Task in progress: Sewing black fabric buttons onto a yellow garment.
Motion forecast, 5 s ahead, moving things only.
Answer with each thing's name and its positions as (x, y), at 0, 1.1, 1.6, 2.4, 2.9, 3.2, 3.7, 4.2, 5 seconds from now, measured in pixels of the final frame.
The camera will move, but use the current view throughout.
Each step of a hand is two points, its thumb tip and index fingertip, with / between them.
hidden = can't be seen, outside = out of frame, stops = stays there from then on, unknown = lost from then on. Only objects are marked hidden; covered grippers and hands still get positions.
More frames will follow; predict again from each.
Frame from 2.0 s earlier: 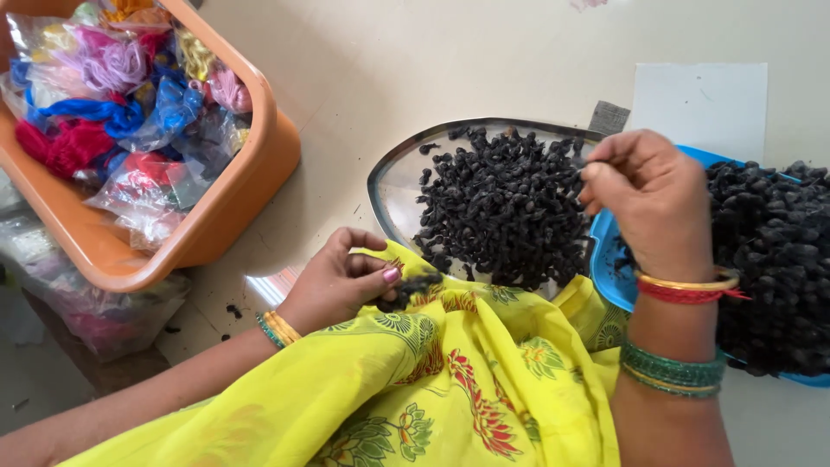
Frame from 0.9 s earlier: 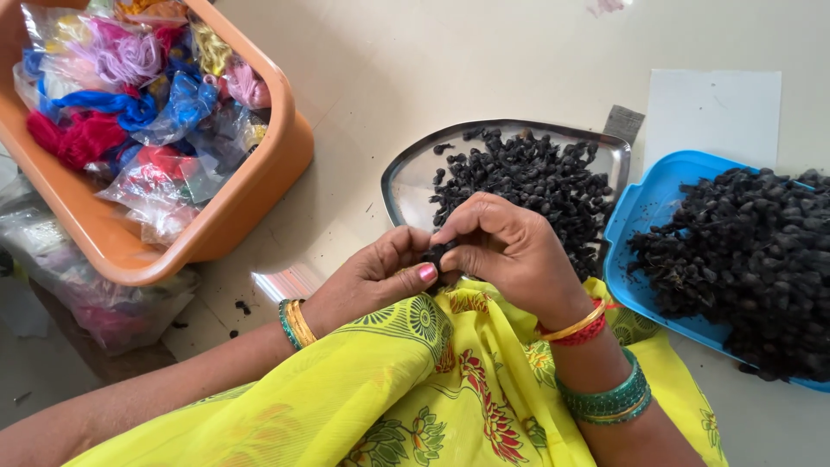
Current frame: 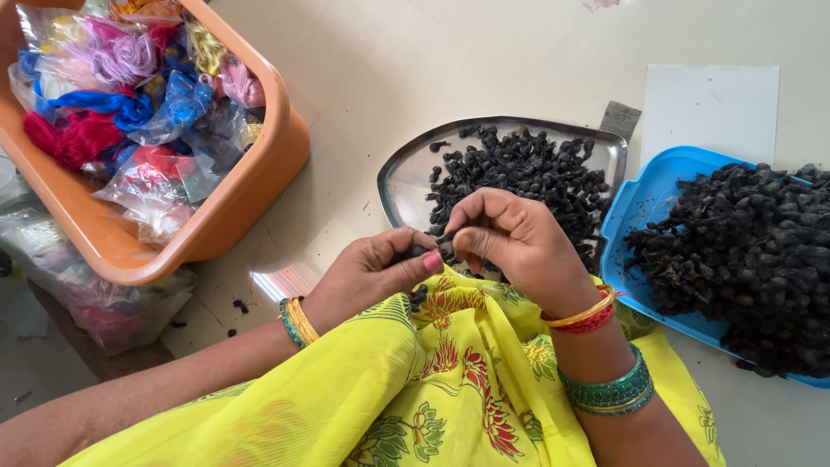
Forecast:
small bunch of black fabric buttons: (421, 266) (411, 274) (418, 277) (406, 279) (425, 274) (430, 274) (408, 265) (409, 279) (415, 284)
left hand: (434, 261)/(442, 263) (426, 275)/(425, 254) (434, 262)/(433, 264) (384, 214)/(413, 227) (426, 261)/(420, 259) (431, 254)/(433, 269) (398, 242)/(415, 241) (400, 249)/(403, 237) (418, 266)/(421, 264)
right hand: (457, 241)/(453, 234) (445, 272)/(443, 260) (464, 253)/(464, 244) (421, 267)/(416, 253) (441, 256)/(438, 248) (478, 249)/(467, 250) (591, 172)/(583, 165) (420, 259)/(419, 243) (433, 243)/(434, 248)

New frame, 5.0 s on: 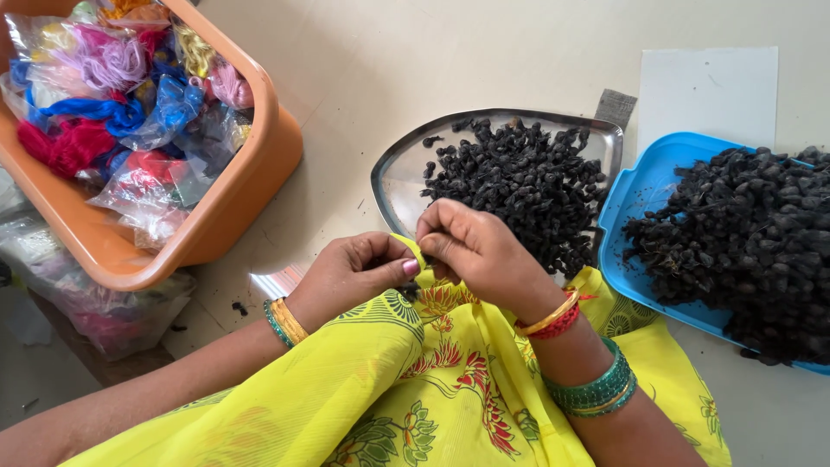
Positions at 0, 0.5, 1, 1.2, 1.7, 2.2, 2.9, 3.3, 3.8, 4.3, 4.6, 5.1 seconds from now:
small bunch of black fabric buttons: (409, 285) (406, 291) (408, 282) (409, 278) (411, 268) (451, 284) (423, 260) (425, 240) (419, 254) (415, 230) (413, 217) (409, 197)
left hand: (411, 268)/(414, 265) (396, 267)/(399, 269) (426, 288)/(398, 201) (427, 297)/(389, 190) (426, 288)/(430, 274) (418, 262)/(428, 272) (409, 241)/(406, 225) (424, 214)/(414, 199) (427, 264)/(425, 270) (424, 263)/(420, 266) (416, 253)/(416, 252) (409, 178)/(424, 165)
right hand: (423, 244)/(424, 249) (579, 137)/(573, 143) (439, 260)/(408, 242) (429, 282)/(391, 277) (437, 279)/(429, 267) (484, 195)/(487, 188) (452, 225)/(439, 205) (441, 234)/(435, 215) (439, 255)/(424, 246) (443, 237)/(437, 230) (557, 160)/(552, 157) (483, 184)/(468, 164)

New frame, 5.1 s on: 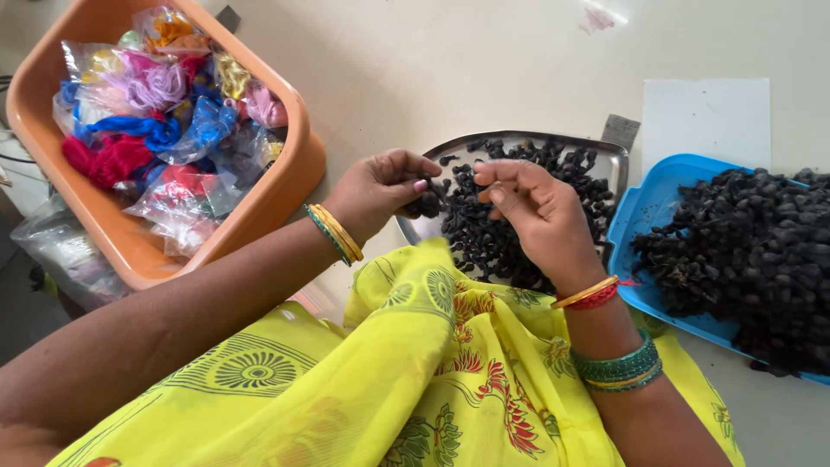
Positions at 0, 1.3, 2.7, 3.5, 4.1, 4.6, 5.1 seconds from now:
small bunch of black fabric buttons: (424, 202) hidden (428, 256) (435, 264) (420, 273) (415, 279) (441, 284)
left hand: (425, 184)/(438, 174) (432, 266)/(435, 281) (420, 253)/(424, 243) (433, 267)/(442, 270) (419, 262)/(427, 267) (420, 254)/(421, 264) (439, 277)/(442, 287)
right hand: (495, 190)/(481, 171) (498, 205)/(488, 210) (450, 264)/(450, 249) (451, 240)/(446, 235) (535, 186)/(527, 178) (488, 236)/(480, 224) (457, 265)/(455, 260)

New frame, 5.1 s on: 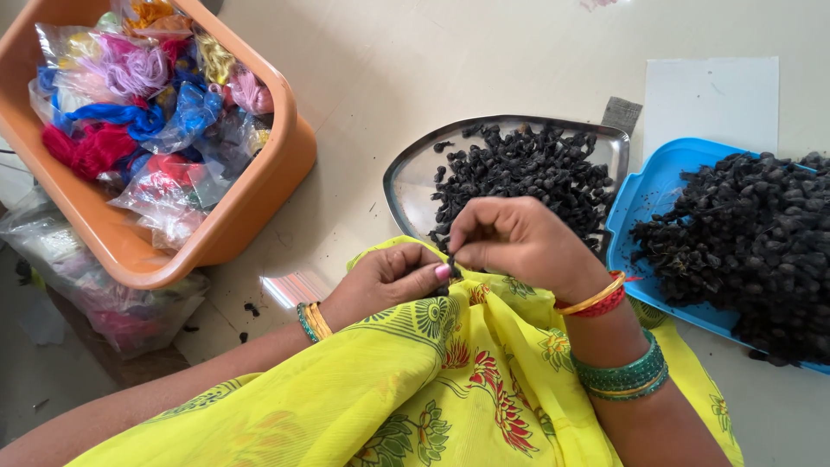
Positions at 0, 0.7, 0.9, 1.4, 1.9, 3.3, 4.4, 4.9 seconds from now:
small bunch of black fabric buttons: (445, 276) (420, 264) (417, 264) (418, 261) (423, 256) (425, 252) hidden (426, 245)
left hand: (442, 269)/(445, 279) (417, 246)/(424, 257) (414, 243)/(423, 256) (417, 252)/(421, 232) (415, 251)/(410, 231) (417, 252)/(403, 240) (404, 253)/(394, 243) (434, 256)/(435, 240)
right hand: (461, 257)/(459, 252) (448, 262)/(431, 233) (450, 245)/(443, 240) (475, 204)/(459, 198) (443, 259)/(437, 252) (448, 251)/(430, 227) (552, 171)/(547, 165) (451, 243)/(440, 231)

